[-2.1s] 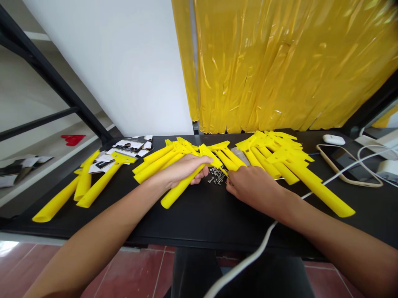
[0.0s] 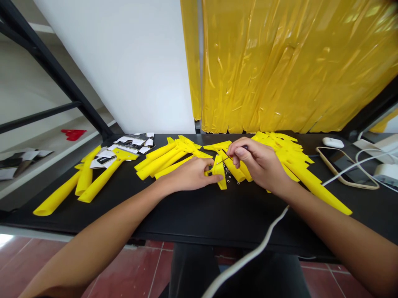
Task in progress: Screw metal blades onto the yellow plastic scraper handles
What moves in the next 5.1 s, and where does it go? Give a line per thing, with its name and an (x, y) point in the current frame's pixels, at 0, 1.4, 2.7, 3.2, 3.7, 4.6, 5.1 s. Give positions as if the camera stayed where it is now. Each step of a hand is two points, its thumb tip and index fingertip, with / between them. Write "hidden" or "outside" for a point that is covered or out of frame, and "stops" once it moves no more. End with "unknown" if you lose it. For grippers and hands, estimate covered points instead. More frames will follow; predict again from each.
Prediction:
yellow plastic scraper handle: (208, 172) (208, 171) (208, 172) (208, 171) (208, 171) (183, 171) (185, 162)
small screwdriver: (239, 151) (236, 155) (233, 156) (238, 156) (233, 162) (211, 200) (194, 195)
left hand: (226, 177)/(209, 175) (226, 178)/(209, 177) (226, 179)/(211, 177) (224, 175)/(207, 178) (223, 173)/(208, 179) (206, 154)/(201, 159) (202, 138)/(200, 144)
right hand: (236, 150)/(231, 157) (236, 153)/(232, 159) (231, 157)/(228, 161) (243, 150)/(237, 157) (229, 165)/(226, 171) (228, 211)/(219, 218) (207, 200)/(197, 190)

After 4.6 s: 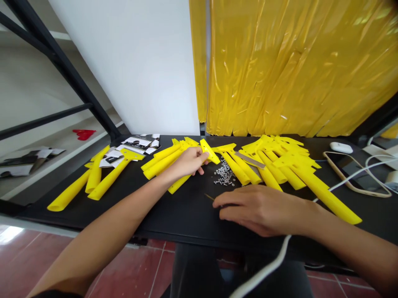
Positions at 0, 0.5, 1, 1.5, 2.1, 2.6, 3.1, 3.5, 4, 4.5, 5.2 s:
yellow plastic scraper handle: (188, 172) (191, 163) (192, 178) (187, 171) (204, 174) (202, 178) (198, 184) (195, 180) stops
small yellow clamp plate: (249, 156) (249, 156) (249, 156) (249, 156) (249, 156) (249, 156) (249, 156) (249, 156) (248, 153) (247, 152) (258, 141)
metal scraper blade: (250, 160) (250, 160) (244, 153) (248, 146) (239, 158) (237, 160) (233, 166) (226, 158) (226, 159) (229, 162) (229, 162)
small screwdriver: (218, 201) (202, 195) (206, 195) stops
left hand: (211, 156)/(206, 161) (208, 140)/(206, 145) (221, 169)/(212, 172) (215, 160)/(206, 165) (235, 163)/(229, 167) (234, 167)/(227, 171) (235, 167)/(218, 182) (231, 162)/(216, 173) (230, 162)/(216, 171) (232, 164)/(220, 174) (232, 163)/(221, 174)
right hand: (233, 213)/(224, 219) (213, 201)/(203, 191) (249, 159)/(252, 160) (254, 148)/(249, 150) (237, 159)/(237, 156) (235, 162)/(237, 159) (229, 169)/(233, 166) (252, 146)/(250, 148) (254, 154)/(248, 148) (245, 152)/(238, 157) (253, 145)/(254, 142)

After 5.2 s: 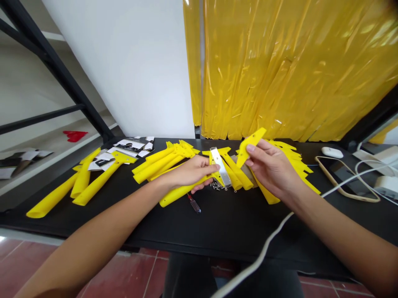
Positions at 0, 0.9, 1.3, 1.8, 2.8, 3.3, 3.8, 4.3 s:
yellow plastic scraper handle: (189, 185) (193, 188) (190, 190) (181, 176) (192, 194) (194, 203) (192, 197) (192, 196)
small yellow clamp plate: (249, 147) (222, 165) (223, 173) (207, 154) (222, 167) (224, 174) stops
metal scraper blade: (220, 167) (229, 169) (229, 173) (210, 152) (228, 166) (231, 172) (232, 175) (232, 176)
left hand: (224, 168)/(213, 179) (223, 175)/(219, 182) (227, 181)/(214, 186) (213, 160)/(203, 166) (228, 178)/(218, 184) (230, 182)/(221, 191) stops
right hand: (244, 150)/(246, 147) (223, 177)/(218, 160) (222, 175)/(226, 177) (228, 187)/(226, 188) (229, 167)/(226, 169) (226, 169)/(226, 169) (221, 171)/(226, 169) (226, 169)/(224, 159)

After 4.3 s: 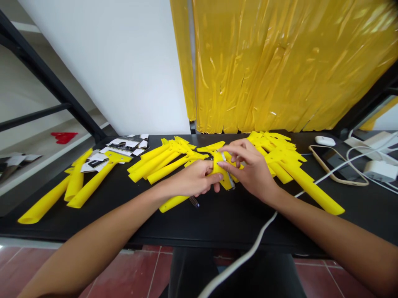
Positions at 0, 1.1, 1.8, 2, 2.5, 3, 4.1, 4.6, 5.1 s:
yellow plastic scraper handle: (188, 192) (188, 194) (191, 170) (183, 169) (178, 166) (176, 161) (185, 171) (192, 185) (190, 186)
small yellow clamp plate: (221, 170) (221, 169) (221, 160) (217, 159) (194, 138) (185, 132) (201, 145) (215, 159) (214, 159)
metal scraper blade: (228, 170) (227, 168) (228, 159) (224, 159) (196, 131) (187, 127) (203, 140) (216, 154) (215, 154)
small screwdriver: (194, 201) (194, 201) (194, 201) (194, 201) (189, 195) (224, 154) (235, 157) (248, 142) (248, 143)
left hand: (227, 176)/(220, 187) (227, 177)/(222, 180) (215, 171)/(222, 152) (207, 163)/(215, 149) (204, 145)/(202, 152) (195, 138)/(195, 142) (206, 151)/(206, 155) (217, 164)/(222, 167) (216, 163)/(221, 166)
right hand: (221, 163)/(219, 153) (217, 165)/(220, 158) (218, 158)/(226, 164) (224, 150)/(223, 165) (203, 196)/(188, 201) (215, 166)/(210, 161) (234, 153)/(233, 153) (254, 140)/(252, 137) (254, 142)/(253, 137)

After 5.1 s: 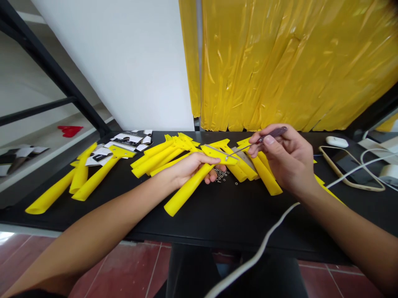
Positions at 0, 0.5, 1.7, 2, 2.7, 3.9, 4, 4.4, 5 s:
yellow plastic scraper handle: (193, 183) (194, 183) (193, 181) (193, 183) (193, 185) (193, 181) (193, 181) (189, 174) (184, 164)
small yellow clamp plate: (218, 156) (219, 157) (218, 155) (216, 154) (215, 155) (213, 152) (213, 151) (201, 141) (202, 141)
metal scraper blade: (220, 151) (220, 152) (219, 150) (218, 150) (218, 152) (216, 148) (216, 147) (203, 134) (203, 136)
small screwdriver: (259, 141) (259, 141) (258, 145) (257, 146) (259, 147) (249, 161) (249, 160) (244, 153) (235, 150)
left hand: (221, 161)/(226, 165) (221, 161)/(227, 164) (221, 159)/(225, 162) (226, 155)/(224, 164) (228, 161)/(228, 165) (222, 158)/(221, 163) (223, 158)/(220, 164) (214, 149)/(210, 155) (206, 144)/(208, 142)
right hand: (264, 139)/(262, 135) (263, 141)/(261, 136) (264, 143)/(263, 140) (263, 146)/(261, 142) (266, 148)/(263, 142) (245, 169)/(244, 161) (243, 168)/(243, 161) (239, 157)/(249, 162) (238, 156)/(238, 159)

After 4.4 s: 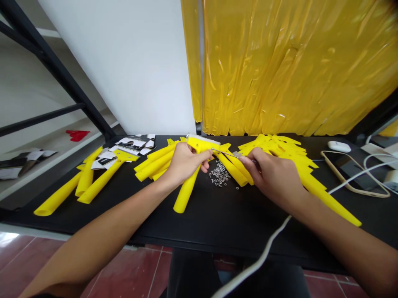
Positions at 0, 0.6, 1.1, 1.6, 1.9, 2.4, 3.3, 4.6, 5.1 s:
yellow plastic scraper handle: (191, 178) (186, 168) (195, 156) (199, 156) (199, 156) (201, 154) (200, 159) stops
small yellow clamp plate: (203, 146) (204, 146) (205, 151) (207, 149) (207, 149) (209, 148) (208, 152) stops
metal scraper blade: (204, 139) (204, 141) (207, 146) (208, 146) (208, 145) (210, 146) (210, 150) (205, 153) (208, 151)
small screwdriver: (244, 158) (236, 155) (237, 156) (239, 156) (238, 156) (242, 156) (238, 158) (236, 160) (231, 164)
left hand: (215, 153)/(212, 160) (208, 149)/(209, 146) (209, 150)/(211, 147) (208, 148)/(211, 144) (209, 148)/(212, 144) (212, 151)/(213, 141) (212, 152)/(213, 147) (211, 152)/(208, 150) (210, 152)/(209, 149)
right hand: (240, 161)/(249, 167) (239, 161)/(239, 164) (241, 159)/(242, 164) (238, 160)/(240, 164) (240, 157)/(240, 166) (239, 157)/(242, 160) (238, 160)/(238, 168) (240, 160)/(240, 173) (232, 168)/(230, 176)

